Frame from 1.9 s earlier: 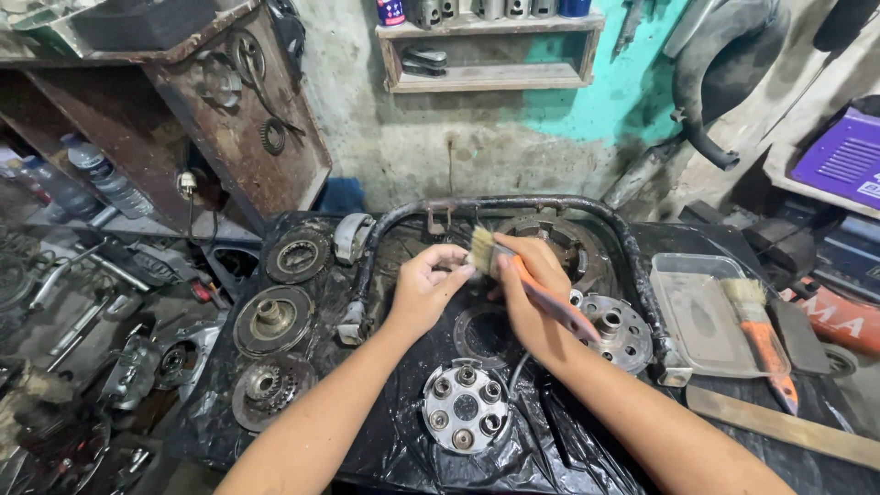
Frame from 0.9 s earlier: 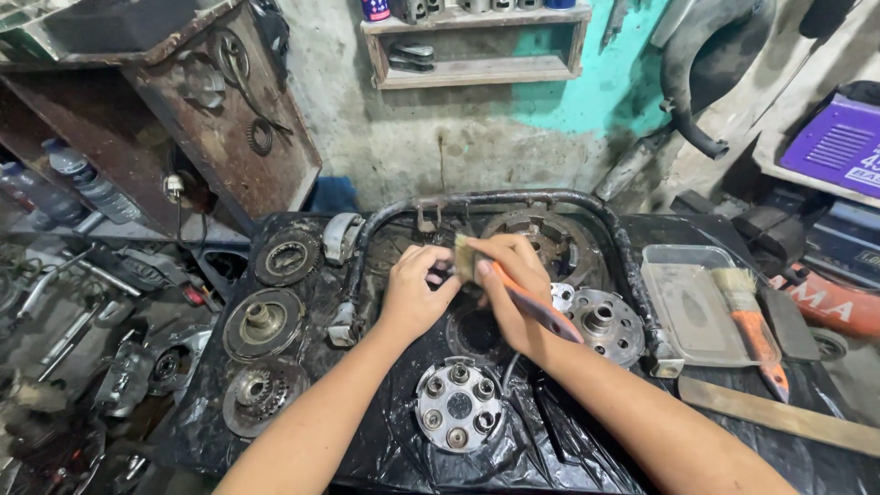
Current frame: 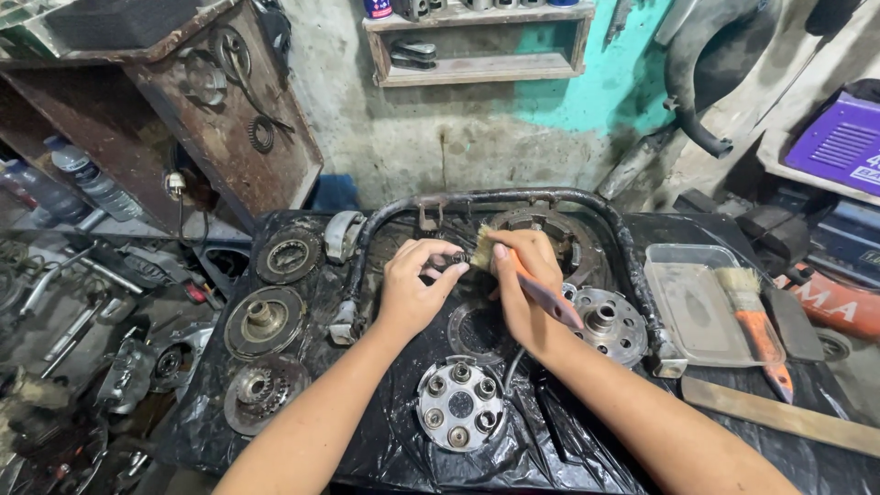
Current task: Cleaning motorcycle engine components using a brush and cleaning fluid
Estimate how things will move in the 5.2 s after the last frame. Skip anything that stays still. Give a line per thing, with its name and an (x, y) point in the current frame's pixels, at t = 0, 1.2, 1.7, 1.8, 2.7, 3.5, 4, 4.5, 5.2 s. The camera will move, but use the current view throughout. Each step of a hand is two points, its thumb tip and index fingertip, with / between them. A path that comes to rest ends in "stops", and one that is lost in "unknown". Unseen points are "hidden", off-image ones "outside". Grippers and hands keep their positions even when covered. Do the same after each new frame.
orange-handled paintbrush: (523, 274) (523, 284) (527, 280) (525, 279) (525, 282) (520, 274) (540, 252) (540, 252) (536, 262)
left hand: (463, 265)/(457, 252) (463, 265)/(459, 252) (456, 257)/(457, 249) (451, 251)/(453, 247) (450, 253)/(456, 254) (443, 248)/(460, 248) (446, 253)/(460, 247) (446, 253)/(456, 250) (453, 257)/(459, 255)
right hand: (505, 246)/(492, 232) (506, 257)/(487, 242) (510, 254)/(488, 241) (509, 254)/(488, 239) (508, 256)/(488, 239) (491, 258)/(488, 239) (527, 221)/(505, 226) (526, 222)/(504, 224) (517, 232)/(507, 228)

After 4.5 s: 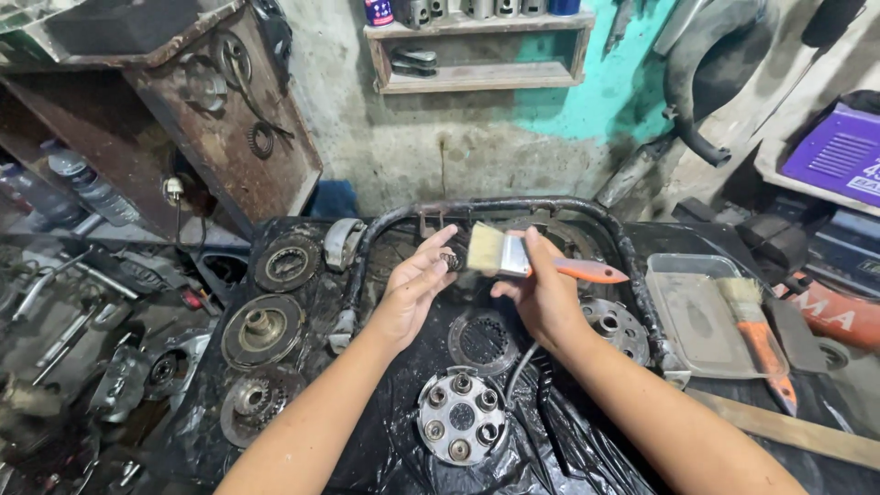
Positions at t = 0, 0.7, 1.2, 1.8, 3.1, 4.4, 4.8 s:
small metal coil spring: (448, 257) (455, 265) (446, 258) (437, 425) stops
left hand: (447, 263)/(457, 259) (454, 266)/(460, 264) (457, 268)/(453, 254) (444, 436)/(440, 417) (421, 311)/(424, 309) (433, 279)/(437, 278) (457, 279)/(443, 270)
right hand: (527, 231)/(505, 233) (519, 242)/(508, 237) (549, 230)/(522, 235) (519, 241)/(496, 252) (535, 238)/(502, 253) (542, 238)/(505, 251) (541, 244)/(512, 246)

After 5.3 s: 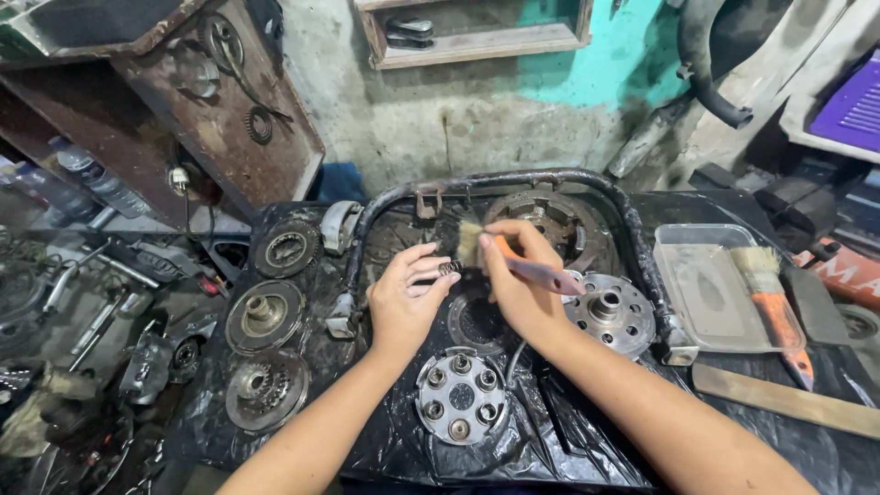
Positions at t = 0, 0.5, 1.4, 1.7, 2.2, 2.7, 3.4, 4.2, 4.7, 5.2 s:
orange-handled paintbrush: (513, 261) (510, 260) (490, 305) (490, 304) (499, 292) (499, 283) (537, 273) (538, 260) (524, 266) (517, 270)
small metal coil spring: (448, 267) (448, 264) (435, 260) (431, 258) (438, 261) (441, 267) (449, 265) (457, 270) stops
left hand: (453, 277)/(433, 248) (452, 271)/(431, 241) (431, 255)/(436, 245) (421, 248)/(433, 243) (434, 258)/(440, 252) (435, 258)/(439, 239) (460, 281)/(456, 256) stops
right hand: (482, 241)/(484, 232) (482, 238)/(481, 232) (444, 287)/(453, 259) (448, 289)/(464, 289) (459, 270)/(475, 270) (462, 283)/(473, 275) (499, 265)/(510, 258) (497, 250)/(513, 265) (485, 253)/(502, 263) (480, 253)/(508, 261)

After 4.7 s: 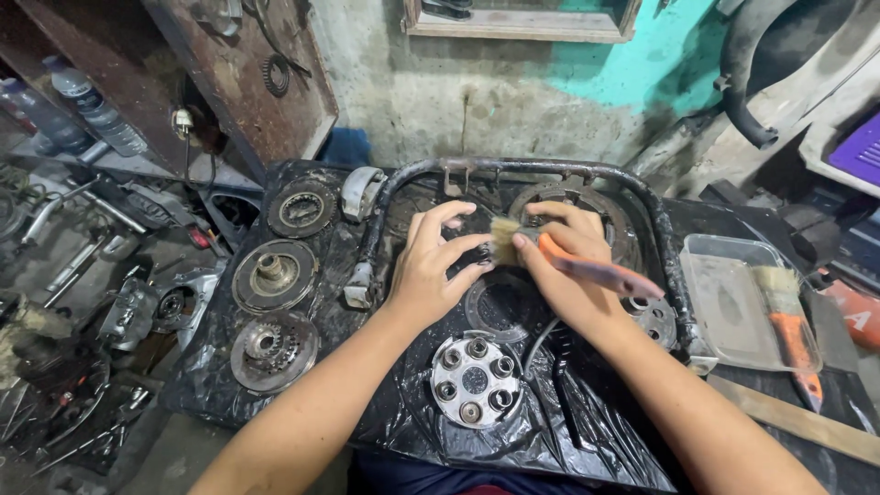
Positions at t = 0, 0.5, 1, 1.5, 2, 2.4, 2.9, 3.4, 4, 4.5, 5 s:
orange-handled paintbrush: (558, 256) (550, 259) (547, 264) (551, 261) (547, 270) (555, 269) (558, 269) (551, 267) (555, 261) (549, 269) (539, 299)
small metal coil spring: (488, 252) (487, 254) (484, 254) (476, 256) (472, 253) (469, 250) (472, 251) (469, 250) (484, 241) (471, 246) (483, 242)
left hand: (489, 259)/(487, 238) (492, 262)/(489, 238) (486, 264)/(487, 240) (486, 263)/(481, 246) (485, 264)/(481, 247) (481, 265)/(482, 238) (482, 267)/(471, 255) (498, 282)/(472, 258) (492, 269)/(487, 238) (477, 256)/(482, 240) (458, 228)/(475, 246)
right hand: (520, 237)/(534, 250) (514, 237)/(541, 249) (507, 247)/(533, 256) (508, 249)/(520, 256) (500, 254)/(505, 261) (513, 244)/(517, 259) (515, 242)/(519, 262) (513, 244)/(515, 259) (522, 236)/(526, 245) (512, 243)/(518, 245) (492, 288)/(498, 267)

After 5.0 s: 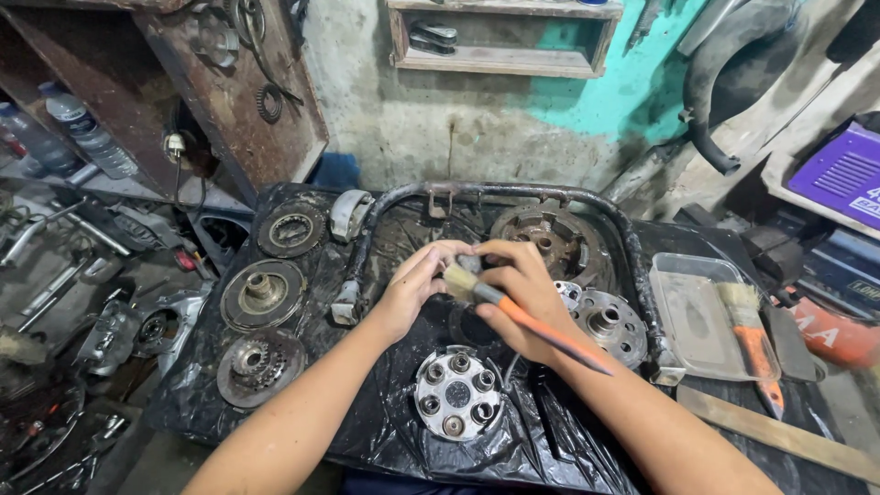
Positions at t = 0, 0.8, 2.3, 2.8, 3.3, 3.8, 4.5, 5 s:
orange-handled paintbrush: (517, 313) (526, 302) (529, 285) (535, 283) (544, 280) (540, 268) (504, 317) (503, 338)
small metal coil spring: (465, 261) (456, 261) (452, 288) (453, 257) (463, 262) (469, 257) (440, 283) (443, 277)
left hand: (441, 248)/(458, 266) (448, 255)/(460, 260) (478, 298)/(452, 291) (473, 284)/(460, 264) (462, 271)/(461, 267) (466, 282)/(472, 255) (442, 257)/(491, 270) (432, 244)/(478, 267)
right hand: (472, 304)/(478, 284) (488, 281)/(499, 292) (505, 261)/(508, 286) (514, 258)/(511, 284) (530, 257)/(523, 276) (520, 245)/(527, 271) (470, 311)/(500, 297) (464, 344)/(478, 315)

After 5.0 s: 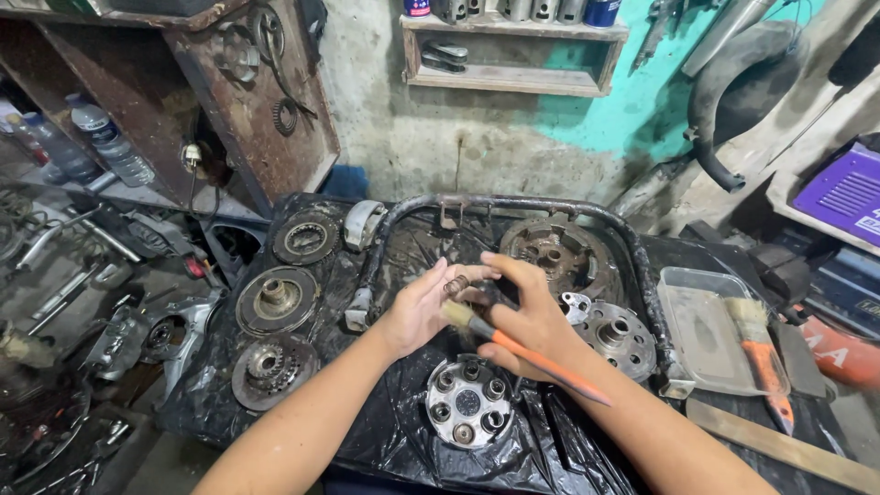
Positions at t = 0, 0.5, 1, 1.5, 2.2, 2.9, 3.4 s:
orange-handled paintbrush: (514, 346) (514, 332) (525, 336) (528, 338) (535, 324) (545, 313) (540, 309)
small metal coil spring: (455, 286) (449, 289) (456, 300) (453, 302) (475, 280) (481, 270) (483, 256)
left hand: (446, 253)/(489, 277) (442, 254)/(477, 290) (458, 263)/(502, 278) (450, 259)/(500, 278) (455, 264)/(484, 282) (450, 263)/(488, 269) (447, 259)/(489, 256)
right hand: (476, 352)/(489, 324) (477, 331)/(510, 317) (493, 349)/(505, 303) (496, 341)/(508, 313) (507, 319)/(520, 299) (518, 304)/(539, 297) (516, 291)/(542, 299)

